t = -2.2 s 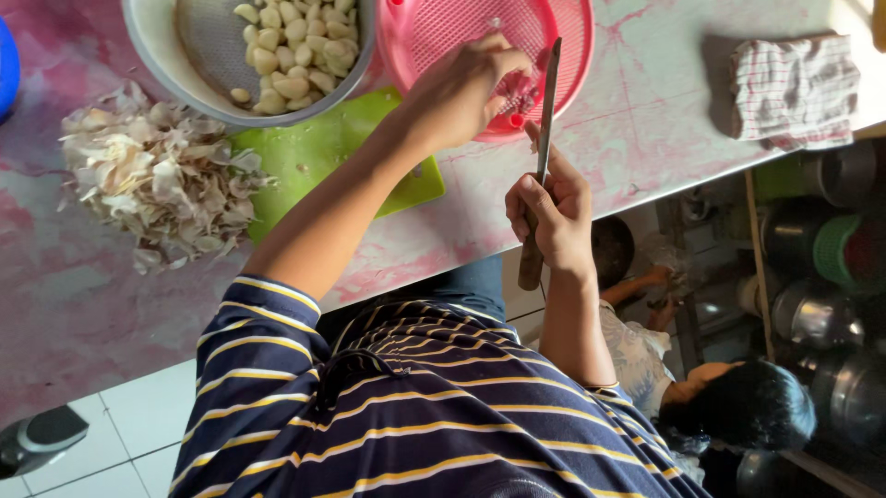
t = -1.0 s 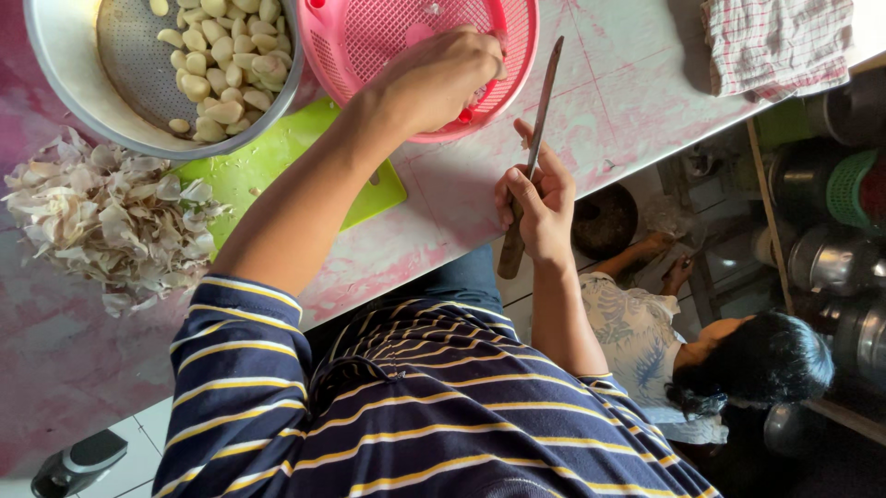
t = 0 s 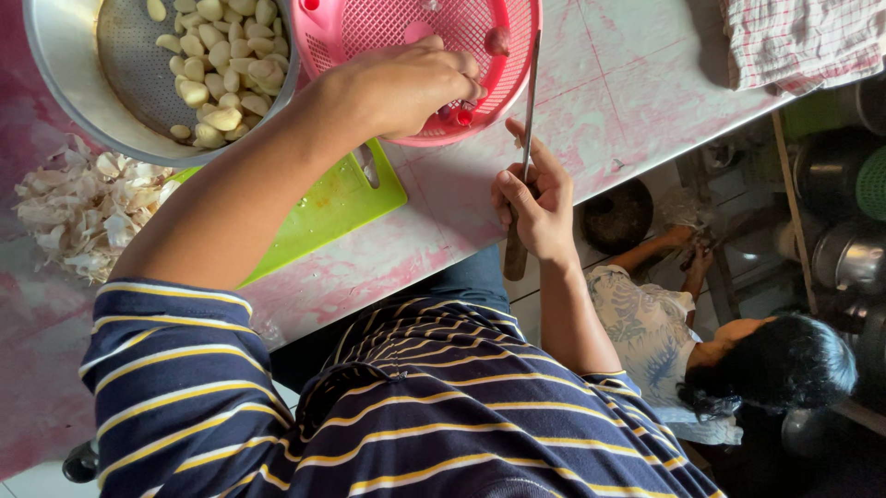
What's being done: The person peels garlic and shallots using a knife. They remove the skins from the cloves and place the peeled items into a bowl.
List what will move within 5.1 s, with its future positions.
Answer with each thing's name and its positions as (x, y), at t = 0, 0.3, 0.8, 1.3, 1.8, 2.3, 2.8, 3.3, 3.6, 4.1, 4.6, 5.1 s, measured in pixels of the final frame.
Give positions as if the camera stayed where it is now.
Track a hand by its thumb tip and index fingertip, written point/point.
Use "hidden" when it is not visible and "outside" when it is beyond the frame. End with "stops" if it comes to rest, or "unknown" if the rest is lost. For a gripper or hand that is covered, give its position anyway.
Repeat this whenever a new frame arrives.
wooden-handled knife: (526, 158) (524, 157) (527, 155) (528, 154) (529, 156) (527, 157) (460, 177) (338, 223) (327, 228) (292, 241) (179, 312) (153, 331)
left hand: (424, 99)/(468, 98) (446, 96)/(480, 92) (458, 102)/(478, 85) (454, 110)/(483, 97) (453, 115)/(480, 104) (445, 112)/(460, 89) (283, 216)/(277, 203) (292, 243)/(272, 207) (253, 254)/(225, 217) (233, 250)/(221, 239) (148, 310)/(132, 305) (119, 337)/(105, 340)
right hand: (495, 163)/(506, 103) (493, 166)/(504, 106) (503, 173)/(511, 122) (505, 172)/(510, 123) (507, 170)/(514, 122) (505, 171)/(512, 121) (436, 206)/(440, 141) (322, 251)/(321, 197) (309, 253)/(308, 200) (284, 259)/(277, 211) (190, 320)/(143, 264) (165, 337)/(123, 302)

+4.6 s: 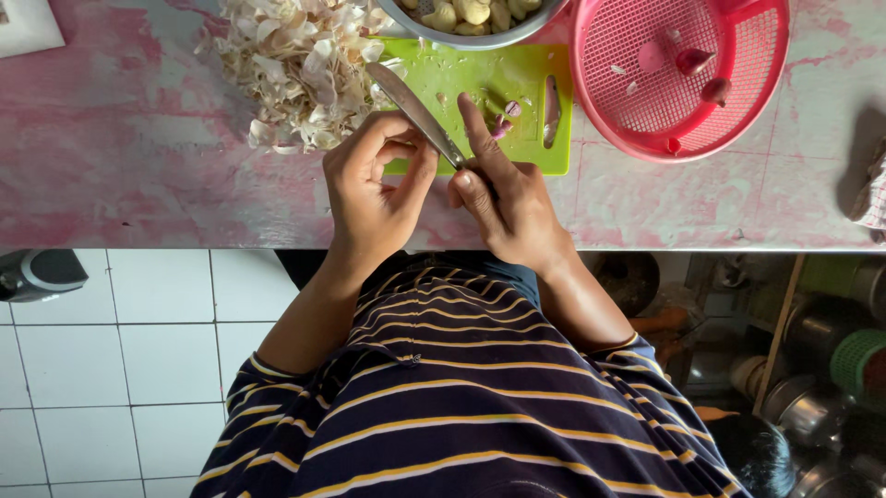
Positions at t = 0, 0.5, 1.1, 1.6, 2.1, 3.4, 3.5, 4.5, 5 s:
wooden-handled knife: (457, 160) (418, 164) (380, 79) (344, 109) (326, 121) (358, 91) (380, 66) outside (678, 22)
small pale shallot piece: hidden hidden (300, 107) (292, 91) hidden (299, 81) (312, 70) hidden hidden
left hand: (432, 141)/(427, 127) (401, 151)/(393, 146) (304, 110)/(293, 86) (297, 99)/(281, 87) (313, 113)/(288, 99) (298, 86)/(294, 64) (314, 77)/(308, 57) unknown
right hand: (457, 174)/(467, 95) (426, 176)/(412, 119) (386, 87)/(363, 40) (348, 116)/(320, 40) (334, 142)/(301, 62) (360, 92)/(341, 52) (381, 67)/(363, 28) outside (672, 27)/outside

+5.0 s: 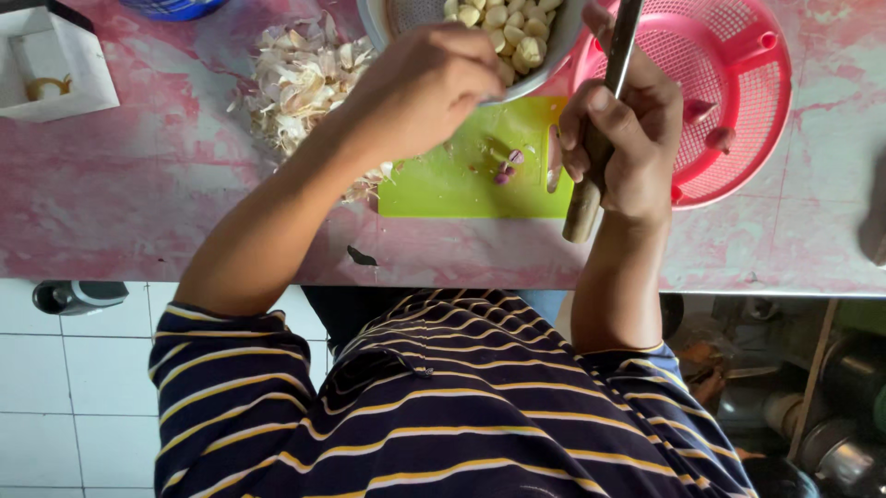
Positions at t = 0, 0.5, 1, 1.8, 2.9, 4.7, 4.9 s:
wooden-handled knife: (612, 86) (602, 158) (543, 165) (384, 178) (365, 169) (559, 20) (561, 7)
small round purple shallot: (515, 156) (506, 145) (493, 130) (384, 144) hidden hidden hidden
left hand: (477, 87)/(496, 81) (531, 151)/(537, 145) (490, 140)/(508, 122) (370, 170)/(358, 142) (359, 169)/(343, 146) unknown
right hand: (601, 92)/(593, 29) (577, 190)/(585, 125) (522, 184)/(544, 109) (381, 193)/(376, 115) (368, 184)/(358, 120) (563, 31)/outside (562, 23)/outside

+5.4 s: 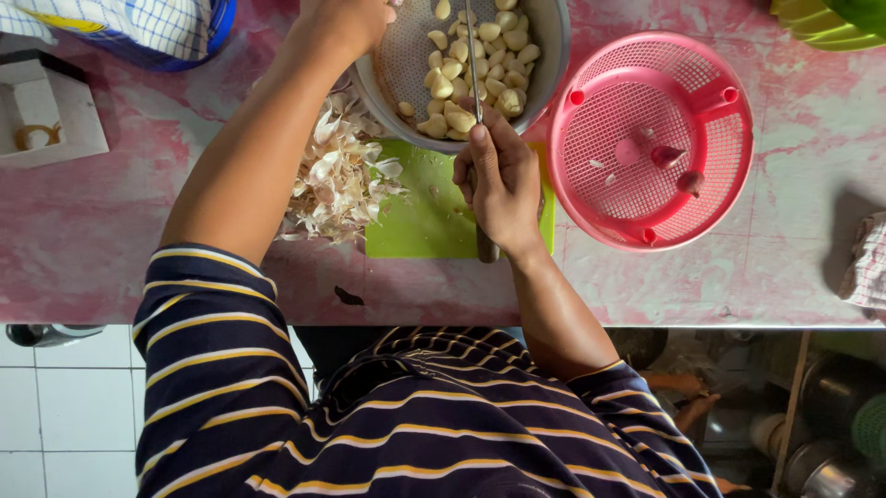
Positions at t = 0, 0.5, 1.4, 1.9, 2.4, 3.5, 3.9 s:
wooden-handled knife: (478, 111) (496, 119) (522, 226) (464, 250) (350, 273) (315, 249) (339, 226)
small purple shallot clove: (478, 219) (478, 219) (479, 210) (447, 221) hidden (353, 218) (349, 201)
left hand: (396, 8)/(388, 3) (412, 82)/(412, 61) (474, 235)/(481, 219) (417, 257)/(426, 237) (330, 264)/(323, 243) (307, 258)/(297, 242) (304, 247)/(299, 223)
right hand: (478, 127)/(462, 99) (502, 122)/(472, 98) (526, 236)/(501, 204) (468, 261)/(441, 240) (351, 286)/(342, 222) (321, 261)/(303, 223) (347, 234)/(317, 208)

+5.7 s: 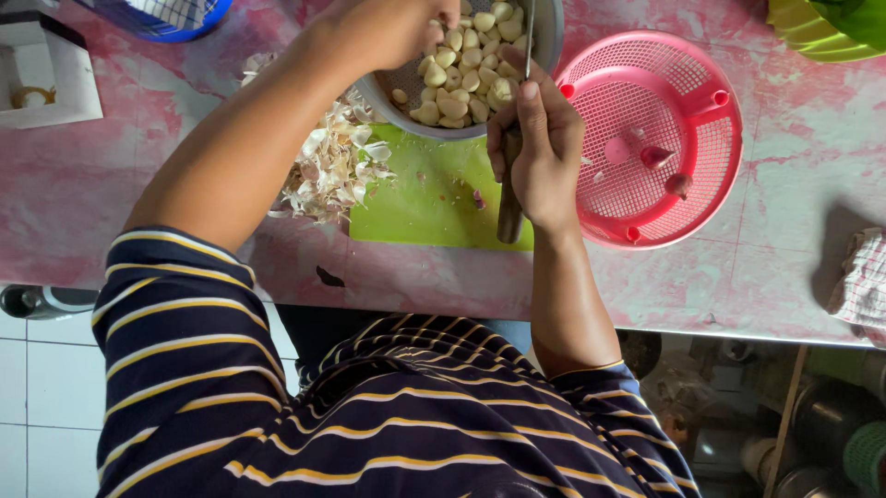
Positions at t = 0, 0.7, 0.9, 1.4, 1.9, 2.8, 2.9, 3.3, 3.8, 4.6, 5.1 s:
wooden-handled knife: (527, 80) (492, 94) (374, 159) (332, 204) (345, 238) (551, 227) (530, 227) (515, 229) (443, 257) (408, 258) (425, 238)
small dark red shallot clove: (478, 198) (478, 198) (478, 198) (478, 198) (478, 198) (485, 205) (486, 206) (451, 197) hidden hidden (419, 208)
left hand: (447, 44)/(453, 24) (401, 89)/(400, 83) (311, 125)/(299, 117) (300, 222)/(309, 201) (310, 208)/(278, 157) (481, 212)/(490, 203) (482, 213)/(485, 207) (436, 209)/(449, 206) (403, 224)/(415, 210) (388, 236)/(380, 208) (383, 219)/(377, 204)
right hand: (531, 84)/(508, 50) (497, 100)/(472, 67) (377, 171)/(374, 110) (332, 228)/(326, 136) (344, 261)/(340, 168) (544, 245)/(526, 177) (527, 240)/(524, 175) (487, 249)/(511, 173) (438, 278)/(432, 200) (399, 274)/(403, 195) (406, 253)/(410, 189)

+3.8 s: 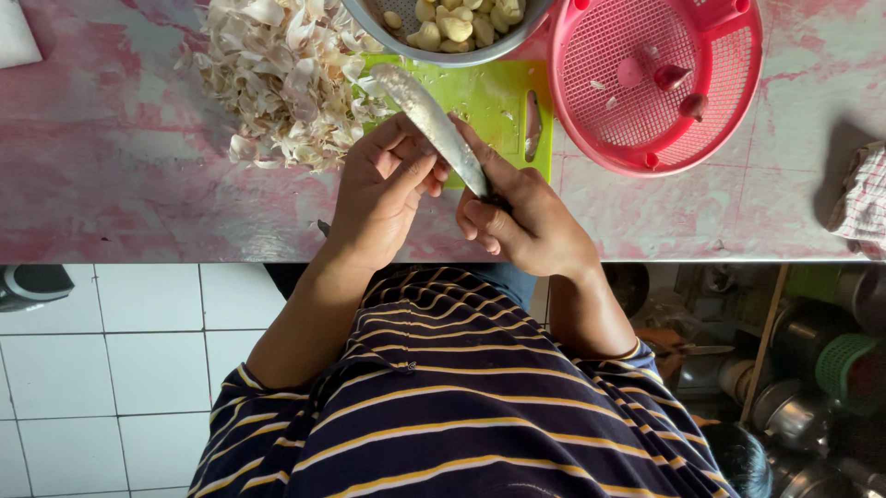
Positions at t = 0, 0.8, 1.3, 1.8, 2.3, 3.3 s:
wooden-handled knife: (476, 185) (440, 189) (456, 166) (498, 142) (512, 131) (435, 169)
small dark red shallot clove: hidden hidden (429, 143) (432, 138) (454, 137) hidden
left hand: (431, 151)/(442, 134) (413, 167)/(402, 135) (410, 146)/(401, 130) (428, 154)/(421, 134) (434, 156)/(434, 133) (412, 156)/(411, 159)
right hand: (473, 208)/(460, 121) (432, 207)/(430, 117) (438, 183)/(435, 110) (437, 160)/(480, 100) (450, 134)/(500, 71) (429, 187)/(412, 112)

